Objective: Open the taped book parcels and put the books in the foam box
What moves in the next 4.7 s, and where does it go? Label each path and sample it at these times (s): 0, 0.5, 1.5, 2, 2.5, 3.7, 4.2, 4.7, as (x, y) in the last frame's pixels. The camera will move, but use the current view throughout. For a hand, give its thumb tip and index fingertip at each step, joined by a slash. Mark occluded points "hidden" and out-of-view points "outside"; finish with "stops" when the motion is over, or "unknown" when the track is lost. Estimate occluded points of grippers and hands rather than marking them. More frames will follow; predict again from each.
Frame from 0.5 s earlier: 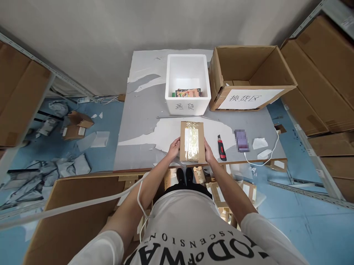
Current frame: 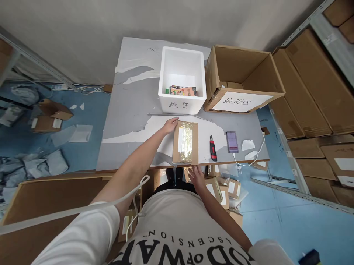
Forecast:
small taped cardboard parcel: (186, 143) (183, 138) (183, 143) (179, 142) (179, 144) (181, 147) stops
right hand: (196, 167)/(195, 161) (202, 141)/(200, 141) (198, 149)/(198, 147) unknown

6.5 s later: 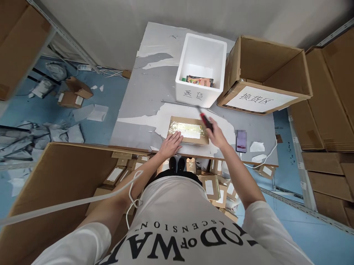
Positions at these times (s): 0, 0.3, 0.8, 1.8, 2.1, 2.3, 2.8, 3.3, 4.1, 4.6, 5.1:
red and black utility knife: (206, 121) (186, 129) (187, 127) (222, 136) (229, 138) (220, 141) (218, 140) (220, 148) (220, 146) (221, 131) (206, 112)
left hand: (181, 146)/(183, 137) (179, 143)/(184, 137) (177, 141)/(184, 136) (177, 142)/(185, 137) (182, 143)/(185, 135) (188, 145)/(188, 126) (190, 144)/(189, 122) unknown
right hand: (208, 131)/(207, 120) (190, 132)/(180, 127) (194, 130)/(181, 126) (231, 141)/(219, 135) (231, 145)/(230, 136) (220, 147)/(222, 140) (220, 148)/(219, 138) (224, 156)/(220, 144) (219, 149)/(219, 146) (220, 132)/(218, 133) (206, 111)/(205, 112)

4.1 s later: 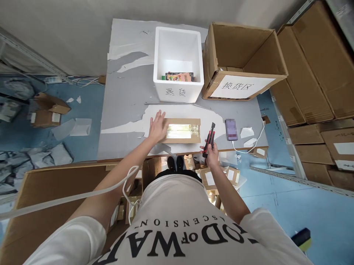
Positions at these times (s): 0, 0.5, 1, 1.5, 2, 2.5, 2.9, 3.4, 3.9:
red and black utility knife: (210, 140) (208, 125) (190, 108) (204, 143) (201, 142) (195, 115) (206, 130) (203, 133) (202, 137)
left hand: (169, 123)/(165, 113) (160, 130)/(160, 126) (168, 152)/(168, 148) (163, 115)/(161, 110) (165, 114)/(165, 113) (156, 138)/(156, 138) (173, 140)/(166, 117) (177, 141)/(172, 118) (177, 141)/(172, 119)
right hand: (209, 143)/(209, 139) (207, 126)/(207, 126) (190, 107)/(190, 108) (203, 145)/(201, 143) (202, 142)/(200, 142) (194, 114)/(194, 116) (206, 133)/(207, 126) (206, 140)/(204, 130) (209, 144)/(203, 134)

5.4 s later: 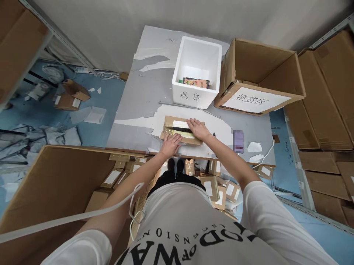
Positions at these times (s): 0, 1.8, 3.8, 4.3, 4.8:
small taped cardboard parcel: (182, 131) (186, 128) (189, 133) (178, 138) (178, 138)
white foam wrapping sleeve: hidden (186, 133) (192, 129) (200, 129) (192, 142)
thin pink book: hidden hidden (192, 129) (197, 127) (187, 147)
left hand: (180, 145)/(183, 138) (182, 138)/(180, 136) (179, 142)/(170, 130) (191, 137)/(188, 127) (177, 136)/(181, 133)
right hand: (190, 127)/(187, 121) (187, 136)/(186, 135) (200, 127)/(200, 124) (203, 140)/(209, 129) unknown

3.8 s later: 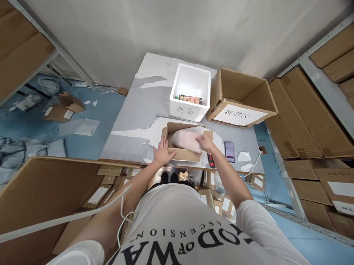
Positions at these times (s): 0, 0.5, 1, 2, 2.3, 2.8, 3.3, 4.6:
white foam wrapping sleeve: (188, 139) (196, 137) (190, 148) (122, 147) stops
thin pink book: (188, 140) (193, 136) (184, 154) (187, 143) (189, 151) (194, 147) (196, 152) (191, 151)
left hand: (176, 151)/(168, 141) (188, 145)/(185, 137) (176, 143)/(179, 142) (173, 154)/(174, 149) (174, 156)/(178, 156) (182, 164)/(184, 158) (181, 162)/(183, 161) (178, 161)/(176, 161)
right hand: (195, 138)/(195, 135) (199, 147)/(203, 139) unknown

